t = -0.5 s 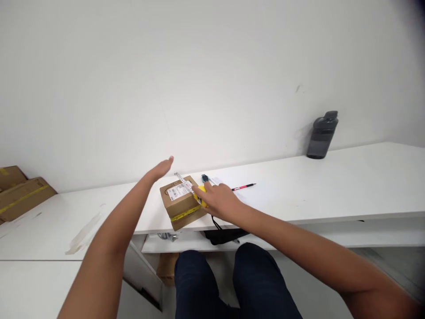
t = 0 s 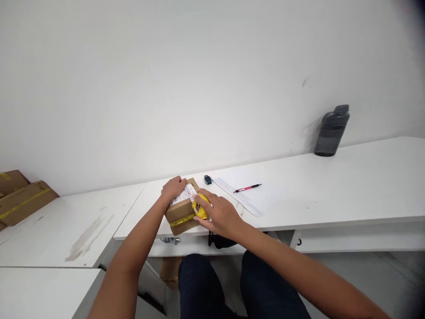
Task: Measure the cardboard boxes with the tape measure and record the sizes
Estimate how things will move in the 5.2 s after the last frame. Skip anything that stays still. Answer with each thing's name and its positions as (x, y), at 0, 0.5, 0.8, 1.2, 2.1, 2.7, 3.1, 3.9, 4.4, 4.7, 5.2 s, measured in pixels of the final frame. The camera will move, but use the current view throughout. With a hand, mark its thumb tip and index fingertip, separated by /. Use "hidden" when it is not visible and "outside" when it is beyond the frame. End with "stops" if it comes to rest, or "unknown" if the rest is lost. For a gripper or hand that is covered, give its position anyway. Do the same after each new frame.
small cardboard box with yellow tape: (183, 209) (183, 206) (186, 199) (187, 199) (184, 205) (182, 209) (183, 210) (187, 200) (198, 184) stops
yellow tape measure: (201, 206) (191, 213) (184, 214) (184, 213) (226, 188) (204, 187) (205, 187) (212, 171) stops
red and black pen: (248, 188) (248, 188) (248, 188) (248, 188) (248, 188) (248, 188) (248, 188) (242, 188) (243, 173) (257, 177) (249, 182)
white paper sheet: (246, 195) (246, 195) (246, 195) (246, 195) (246, 195) (246, 195) (246, 195) (246, 195) (244, 176) (240, 179) (240, 179)
right hand: (197, 214)/(193, 195) (187, 220)/(181, 208) (187, 220)/(174, 210) (185, 219)/(174, 208) (222, 186)/(227, 179) (200, 191)/(199, 178) (203, 192)/(202, 179) (254, 185)/(248, 182) (252, 175)/(250, 175) (249, 170)/(244, 177) (238, 179)/(245, 186)

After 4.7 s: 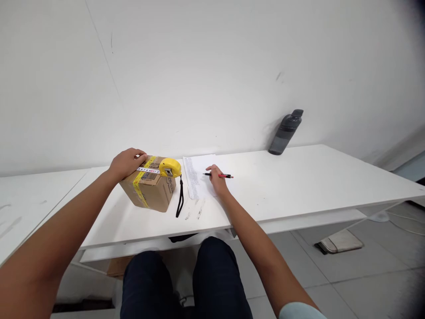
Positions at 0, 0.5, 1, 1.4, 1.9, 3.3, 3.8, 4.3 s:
red and black pen: (219, 175) (210, 179) (210, 179) (211, 179) hidden (213, 178) (209, 183) (206, 189)
right hand: (212, 167)/(206, 173) (201, 176)/(206, 184) stops

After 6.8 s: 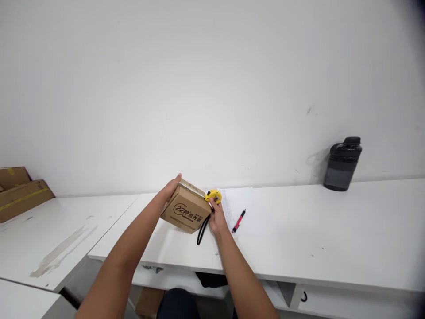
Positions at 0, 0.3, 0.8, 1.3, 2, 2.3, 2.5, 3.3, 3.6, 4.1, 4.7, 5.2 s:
small cardboard box with yellow tape: hidden (184, 216) (178, 220) (177, 226) (179, 227) (177, 229) (178, 231) (177, 230) (177, 232) (166, 218) (177, 226) (182, 228)
yellow tape measure: (214, 197) (212, 196) (206, 197) (199, 200) (198, 207) (198, 208) (199, 210) (198, 213) (210, 205) (202, 214) (197, 196) (200, 197)
right hand: (210, 198)/(211, 196) (208, 198)/(210, 195) (201, 201)/(205, 193) (195, 206)/(202, 192) (192, 211)/(203, 201) (191, 213)/(203, 203) (191, 214)/(204, 204) (191, 219)/(203, 208) (199, 212)/(215, 204) (194, 227)/(202, 214) (199, 206)/(198, 197) (201, 207)/(199, 198)

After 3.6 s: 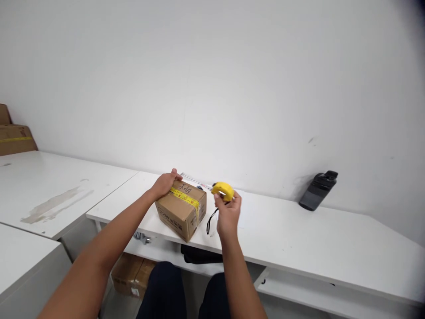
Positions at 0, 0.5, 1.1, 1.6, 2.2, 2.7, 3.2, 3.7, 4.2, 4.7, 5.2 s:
small cardboard box with yellow tape: (181, 209) (172, 195) (181, 204) (185, 207) (185, 207) (184, 211) (183, 211) (182, 209) (194, 202) (199, 198) (201, 194)
yellow tape measure: (223, 191) (215, 197) (209, 182) (210, 184) (213, 187) (235, 204) (229, 209) (226, 210) (226, 208) (220, 222) (223, 215)
left hand: (176, 169)/(183, 180) (148, 174)/(158, 181) (173, 177)/(171, 178) (176, 184)/(171, 179) (176, 185)/(175, 181) (174, 199)/(176, 188) (172, 197)/(175, 189) (171, 194)/(174, 189) (185, 218)/(179, 199) (187, 229)/(179, 205) (192, 187)/(195, 187)
right hand: (216, 195)/(228, 191) (208, 206)/(214, 197) (210, 191)/(209, 183) (210, 192)/(209, 185) (213, 196)/(214, 188) (230, 212)/(236, 201) (221, 215)/(225, 204) (217, 217)/(220, 205) (223, 217)/(219, 206) (221, 223)/(216, 215) (225, 221)/(223, 213)

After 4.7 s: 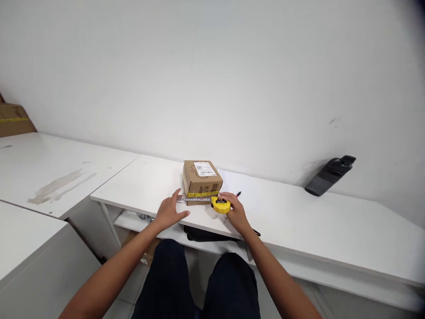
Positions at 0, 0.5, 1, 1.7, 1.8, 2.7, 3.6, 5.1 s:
yellow tape measure: (221, 205) (227, 198) (239, 187) (227, 173) (222, 169) (225, 178) (216, 179) (216, 179)
red and black pen: (237, 195) (237, 195) (237, 195) (237, 195) (237, 195) (237, 195) (231, 192) (249, 187)
left hand: (188, 211)/(181, 189) (195, 171)/(198, 170) (199, 165)/(200, 170) (209, 159)/(203, 148) (209, 155)/(204, 147) (210, 157)/(210, 158) stops
right hand: (223, 206)/(218, 199) (227, 205)/(225, 197) (243, 186)/(241, 188) (219, 173)/(225, 165) (218, 171)/(223, 164) (217, 184)/(230, 168) (241, 193)/(236, 190) (237, 190)/(235, 197)

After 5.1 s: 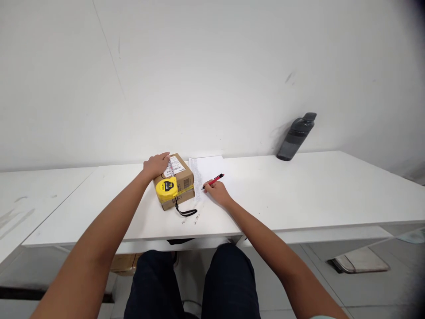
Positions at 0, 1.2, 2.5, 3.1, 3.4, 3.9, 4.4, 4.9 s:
yellow tape measure: (167, 188) (167, 188) (167, 188) (167, 188) (167, 188) (167, 188) (190, 181) (196, 177)
red and black pen: (214, 181) (215, 180) (216, 179) (224, 181) (208, 182) stops
right hand: (205, 185)/(205, 193) (208, 184)/(208, 190) (209, 184)/(210, 190) (227, 184)/(226, 170) (229, 184)/(224, 175) (196, 198)/(199, 183) (189, 185)/(197, 176) (192, 183)/(204, 172)

